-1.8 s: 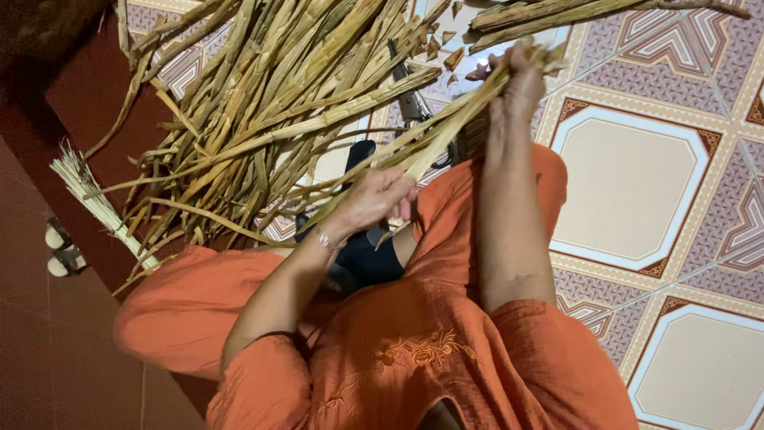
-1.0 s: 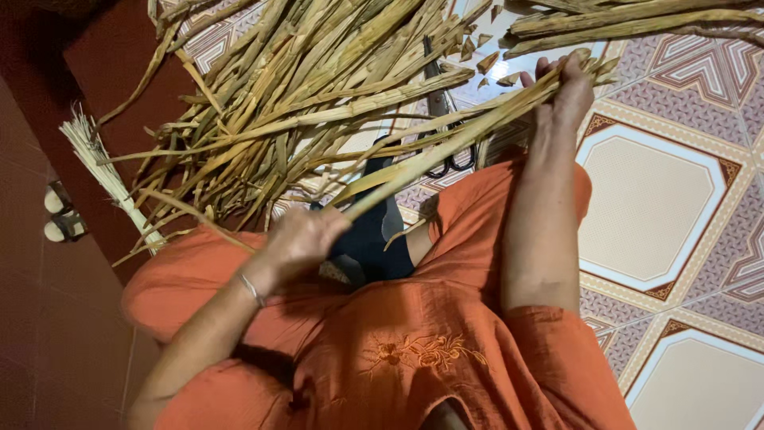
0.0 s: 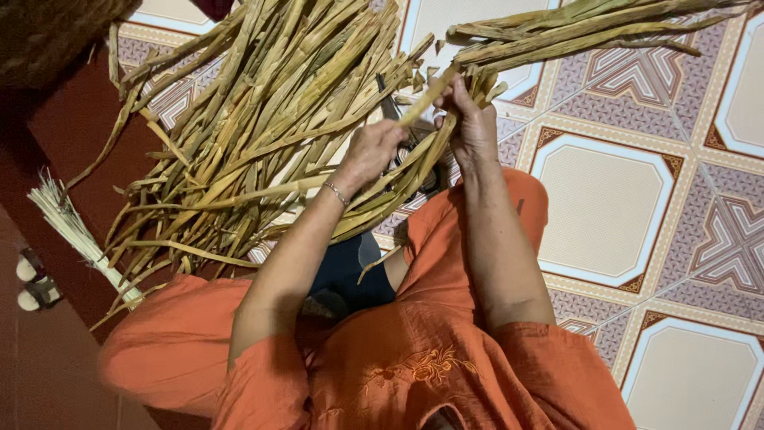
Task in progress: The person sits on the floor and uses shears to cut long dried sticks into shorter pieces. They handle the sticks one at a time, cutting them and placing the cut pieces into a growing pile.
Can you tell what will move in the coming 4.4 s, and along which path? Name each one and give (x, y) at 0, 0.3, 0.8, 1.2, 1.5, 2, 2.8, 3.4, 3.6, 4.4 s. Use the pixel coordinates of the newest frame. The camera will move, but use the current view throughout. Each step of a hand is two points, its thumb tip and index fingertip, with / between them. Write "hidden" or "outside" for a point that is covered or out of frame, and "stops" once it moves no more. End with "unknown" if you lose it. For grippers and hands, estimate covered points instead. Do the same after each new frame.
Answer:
bunch of dried stalks: (424, 161) (427, 160) (428, 162) (426, 164) (426, 164) (427, 154) (428, 166) (419, 191) stops
left hand: (399, 131)/(404, 140) (407, 132)/(407, 119) (434, 94)/(435, 106) (444, 115)/(435, 104) (443, 115)/(433, 129) (391, 163)/(389, 159) (337, 150)/(338, 137) (313, 111)/(325, 97) (311, 108)/(318, 102) (345, 139)/(348, 136)
right hand: (457, 76)/(447, 79) (454, 85)/(449, 77) (446, 91)/(438, 83) (453, 86)/(453, 84) (454, 84)/(451, 84) (489, 73)/(490, 73) (502, 71)/(513, 62) (392, 142)/(383, 127) (388, 141)/(383, 132) (391, 144)/(389, 132)

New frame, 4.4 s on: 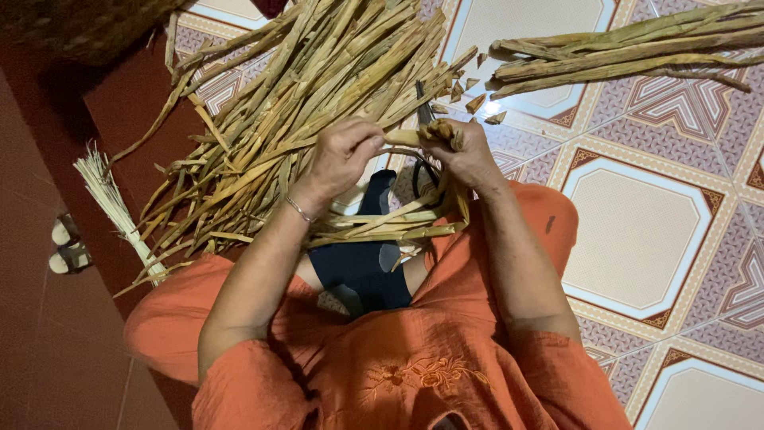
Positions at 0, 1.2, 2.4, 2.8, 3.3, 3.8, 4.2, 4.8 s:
bunch of dried stalks: (451, 197) (440, 202) (453, 154) (458, 156) (433, 189) (432, 194) (432, 197) (429, 199)
left hand: (380, 138)/(382, 136) (406, 146)/(406, 146) (363, 188)/(366, 188) (350, 185)/(351, 183) (352, 161)/(360, 144) (354, 163)/(355, 170) (352, 156)/(348, 142) (385, 174)/(383, 149)
right hand: (422, 148)/(421, 136) (411, 148)/(421, 143) (555, 84)/(544, 78) (563, 84)/(554, 83) (415, 153)/(400, 130) (413, 150)/(412, 143) (399, 165)/(396, 150) (398, 168)/(405, 154)

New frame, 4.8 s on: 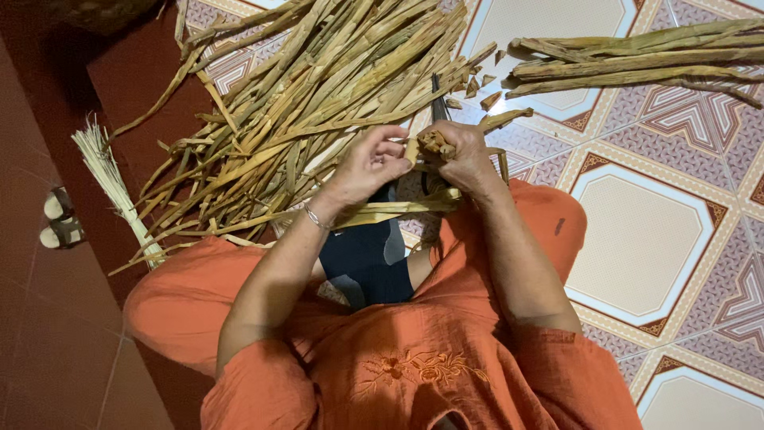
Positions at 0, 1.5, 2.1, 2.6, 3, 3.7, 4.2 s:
bunch of dried stalks: (446, 191) (492, 168) (517, 144) outside outside (685, 51) (684, 38)
small bunch of dried stalks: hidden hidden hidden hidden hidden (336, 127) (358, 137)
left hand: (405, 162)/(403, 137) (405, 165)/(414, 153) (348, 170)/(350, 149) (354, 162)/(353, 134) (365, 170)/(365, 144) (403, 116)/(409, 90) (416, 117)/(416, 111)
right hand: (417, 157)/(425, 143) (528, 95)/(537, 110) (607, 91)/(596, 88) (715, 81)/(745, 69) unknown

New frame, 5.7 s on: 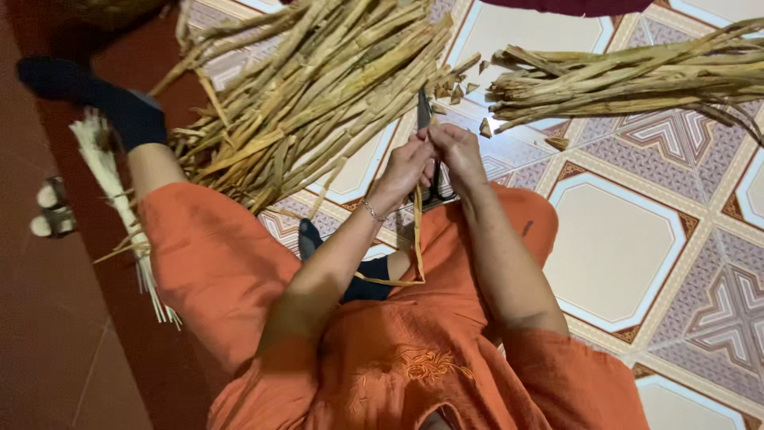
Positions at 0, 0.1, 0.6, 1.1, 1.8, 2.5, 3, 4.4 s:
small bunch of dried stalks: (418, 233) (417, 229) (437, 199) (436, 227) (441, 207) (437, 197) (420, 180) (408, 137)
left hand: (429, 144)/(438, 155) (433, 151)/(440, 163) (435, 202)/(441, 217) (400, 263)/(405, 280) (404, 124)/(398, 120) (440, 132)/(439, 131) (451, 125)/(452, 142) (374, 142)/(377, 115)
right hand: (432, 127)/(423, 134) (442, 120)/(433, 126) (499, 103)/(490, 107) (524, 111)/(520, 111) (467, 99)/(466, 110) (457, 103)/(455, 106) (455, 103)/(444, 111) (428, 137)/(426, 132)

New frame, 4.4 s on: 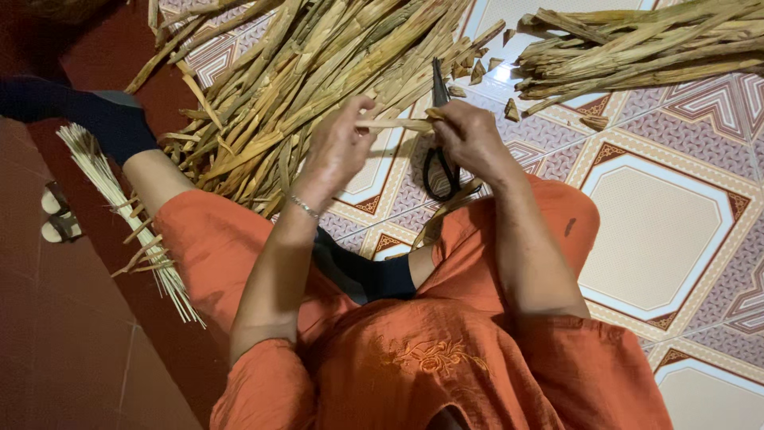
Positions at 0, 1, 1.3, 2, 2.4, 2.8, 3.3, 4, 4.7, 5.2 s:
small bunch of dried stalks: (412, 125) (411, 127) (412, 139) (403, 146) (393, 152) (434, 145) (450, 173) (442, 131) (421, 112) (425, 114)
left hand: (376, 134)/(377, 105) (384, 119)/(386, 119) (408, 141)/(407, 141) (418, 138)/(416, 135) (401, 126)/(397, 114) (426, 157)/(431, 138) (369, 84)/(358, 71) (412, 132)/(410, 117) (357, 89)/(365, 80) (391, 125)/(392, 128)
right hand: (433, 124)/(431, 118) (429, 131)/(428, 135) (433, 132)/(433, 133) (427, 134)/(427, 133) (496, 70)/(481, 70) (491, 64)/(474, 70) (527, 63)/(516, 80) (504, 61)/(510, 60) (442, 125)/(431, 101) (447, 112)/(444, 113)

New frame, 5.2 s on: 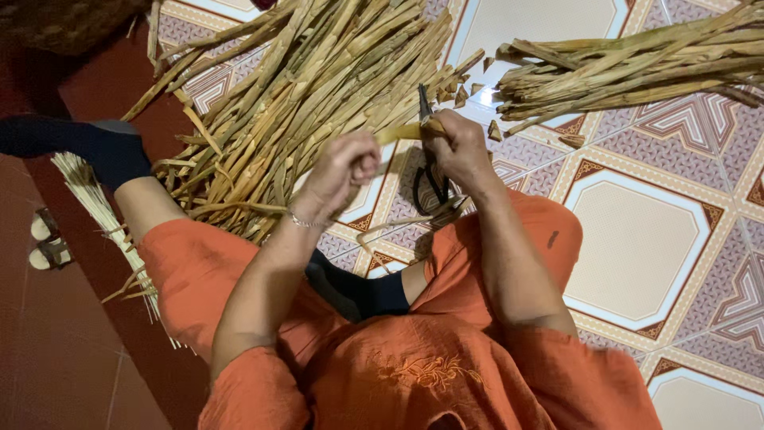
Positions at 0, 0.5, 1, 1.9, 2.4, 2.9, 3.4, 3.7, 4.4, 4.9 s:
small bunch of dried stalks: (412, 134) (407, 141) (406, 147) (406, 158) (407, 147) (427, 159) (446, 162) (446, 163) outside outside
left hand: (379, 145)/(381, 148) (370, 152)/(371, 154) (372, 143)/(376, 130) (411, 165)/(412, 146) (397, 140)/(401, 135) (419, 164)/(416, 138) (377, 185)/(380, 183) (375, 185)/(373, 184) (346, 185)/(343, 169) (382, 184)/(382, 173)
right hand: (432, 131)/(430, 132) (425, 144)/(429, 154) (419, 156)/(414, 149) (422, 159)/(419, 148) (430, 137)/(431, 118) (471, 93)/(456, 94) (572, 76)/(558, 77) (590, 80)/(580, 73) outside (628, 50)/(605, 33)

